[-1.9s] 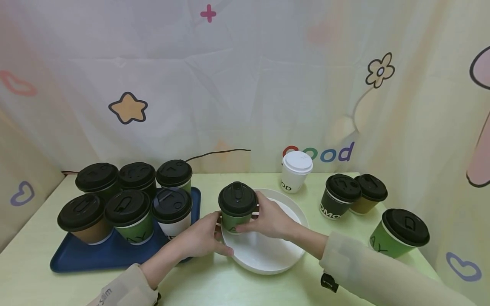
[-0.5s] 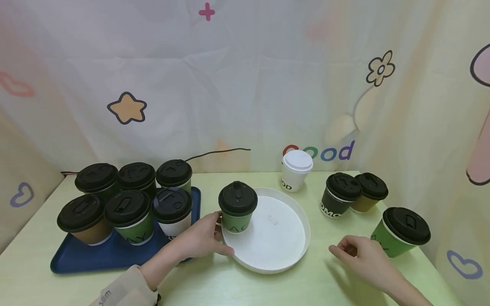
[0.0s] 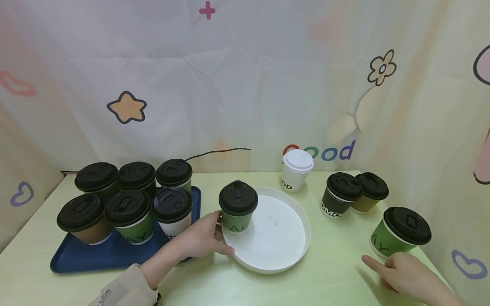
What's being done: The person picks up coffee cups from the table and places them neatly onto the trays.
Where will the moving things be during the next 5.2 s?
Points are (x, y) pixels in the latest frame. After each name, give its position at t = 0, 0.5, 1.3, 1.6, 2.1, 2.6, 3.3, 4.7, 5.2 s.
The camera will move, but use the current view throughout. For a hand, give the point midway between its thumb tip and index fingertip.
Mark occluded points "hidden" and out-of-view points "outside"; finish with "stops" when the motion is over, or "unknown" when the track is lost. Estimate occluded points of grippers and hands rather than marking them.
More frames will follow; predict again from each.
green coffee cup with black lid: (400, 232) (400, 232) (399, 227) (386, 222) (344, 211) (306, 202) (277, 201) (259, 186) (260, 187)
right hand: (367, 262) (387, 255) (383, 222) (374, 221) (333, 213) (298, 201) (274, 200) (260, 188) (266, 191)

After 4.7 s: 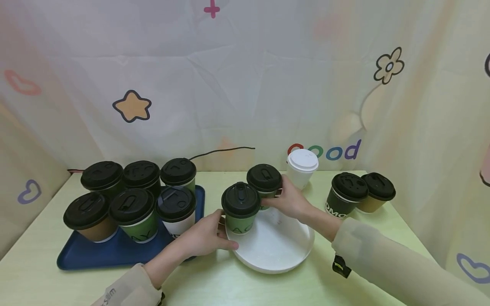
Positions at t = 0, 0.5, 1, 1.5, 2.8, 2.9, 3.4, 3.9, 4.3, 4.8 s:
black coffee cup with white lettering: (345, 196) (345, 196) (345, 196) (345, 196) (344, 190) (342, 186) (320, 187) (296, 204) (293, 205) (296, 198)
right hand: (264, 188) (270, 191) (303, 197) (337, 212) (337, 189) (335, 185) (314, 187) (294, 202) (291, 205) (293, 199)

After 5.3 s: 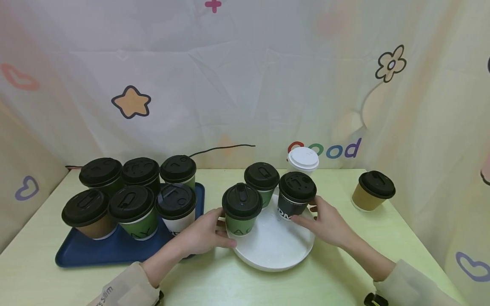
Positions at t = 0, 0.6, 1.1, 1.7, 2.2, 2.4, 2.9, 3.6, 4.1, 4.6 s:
green coffee cup with black lid: (242, 210) (243, 213) (244, 219) (253, 231) (266, 237) (269, 238) stops
green coffee cup with black lid: (262, 184) (258, 185) (253, 187) (243, 196) (240, 206) stops
black coffee cup with white lettering: (296, 196) (292, 194) (287, 191) (274, 186) (263, 185) stops
left hand: (239, 224) (235, 225) (230, 226) (230, 215) (234, 217) (236, 220) stops
right hand: (296, 204) (293, 243) (294, 240) (305, 228) (308, 218) (308, 217) (313, 214) (377, 197) (373, 184) (371, 184)

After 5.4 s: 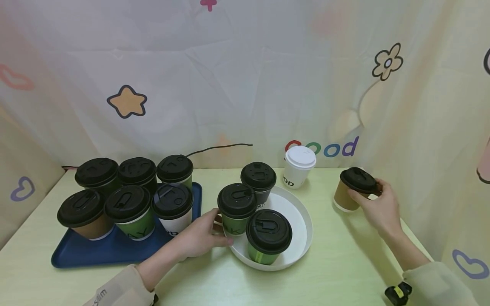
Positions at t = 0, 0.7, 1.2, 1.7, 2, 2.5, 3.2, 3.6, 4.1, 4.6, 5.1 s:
brown coffee cup with black lid: (354, 190) (348, 193) (336, 190) (307, 197) (295, 203) (289, 201) stops
right hand: (355, 182) (348, 184) (334, 183) (307, 189) (296, 195) (290, 194) (303, 193) (311, 182) (306, 171) (300, 167) (305, 167)

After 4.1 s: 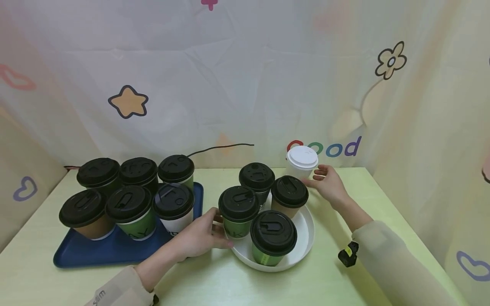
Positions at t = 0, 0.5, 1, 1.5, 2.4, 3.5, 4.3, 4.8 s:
white coffee cup with white lid: (301, 166) (301, 166) (307, 166) (323, 175) (334, 197) (310, 219) (309, 224) (309, 223)
right hand: (307, 171) (302, 167) (307, 167) (322, 174) (334, 195) (311, 217) (307, 222) (305, 227)

